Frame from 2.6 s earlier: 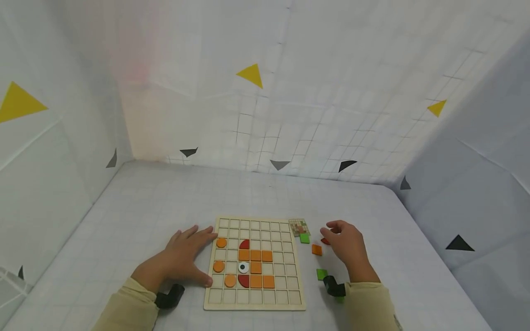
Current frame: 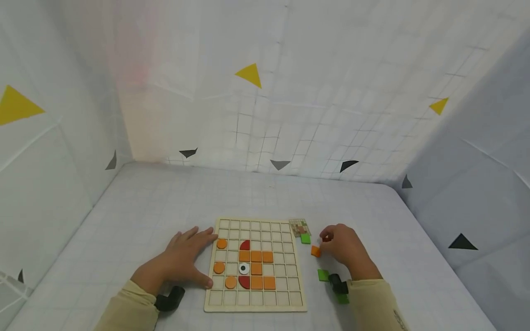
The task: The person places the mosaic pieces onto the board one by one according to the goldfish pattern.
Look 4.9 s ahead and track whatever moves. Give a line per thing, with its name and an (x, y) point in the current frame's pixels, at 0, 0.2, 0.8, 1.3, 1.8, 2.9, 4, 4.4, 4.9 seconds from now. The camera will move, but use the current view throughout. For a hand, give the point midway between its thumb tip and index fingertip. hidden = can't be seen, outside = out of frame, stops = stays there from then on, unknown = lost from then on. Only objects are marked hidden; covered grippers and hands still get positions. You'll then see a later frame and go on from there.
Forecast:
red quarter-circle tile: (326, 238) (318, 240) (288, 274) (281, 280) stops
orange square tile: (316, 251) (316, 251) (316, 251) (316, 251) (316, 251) (316, 251) (312, 267) stops
right hand: (327, 245) (318, 245) (286, 279) (279, 287) (280, 284) (321, 247) (315, 256) (313, 267) (313, 269)

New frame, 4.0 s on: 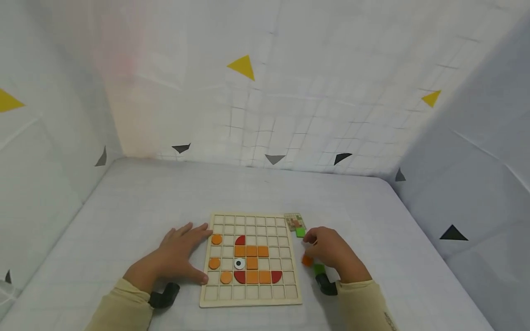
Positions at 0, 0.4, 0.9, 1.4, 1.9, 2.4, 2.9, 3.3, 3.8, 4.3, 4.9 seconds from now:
orange square tile: (307, 260) (306, 257) (304, 259) (282, 259) (266, 265) stops
green square tile: (320, 269) (320, 269) (320, 269) (320, 269) (320, 269) (320, 269) (320, 269) (320, 269) (320, 269) (318, 273) (296, 247)
right hand: (310, 250) (308, 261) (309, 262) (282, 263) (268, 268) (265, 266) (281, 255) (309, 259) (319, 272) (320, 278) (298, 248)

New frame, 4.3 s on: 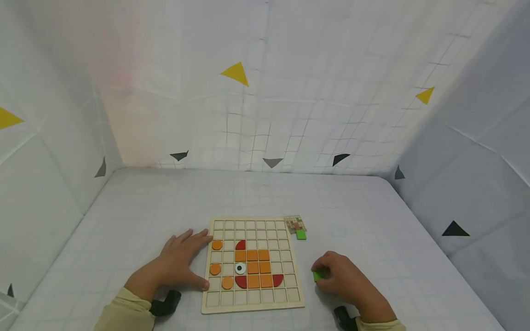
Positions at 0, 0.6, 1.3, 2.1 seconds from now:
green square tile: (320, 275) (296, 249) (276, 243) (273, 244)
right hand: (322, 279) (298, 250) (278, 245) (286, 242)

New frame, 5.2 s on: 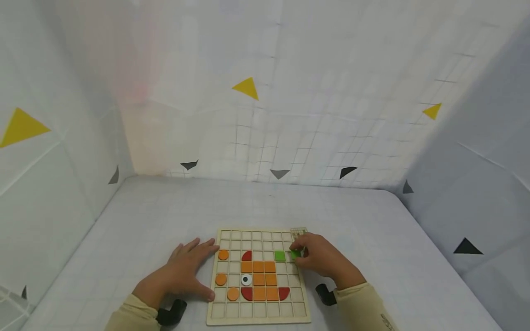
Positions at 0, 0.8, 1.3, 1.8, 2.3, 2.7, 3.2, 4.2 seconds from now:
green square tile: hidden hidden hidden (308, 246) (308, 247) (300, 244) (282, 243) (279, 245)
right hand: (298, 257) (294, 257) (293, 257) (310, 245) (309, 248) (301, 245) (285, 246) (283, 247)

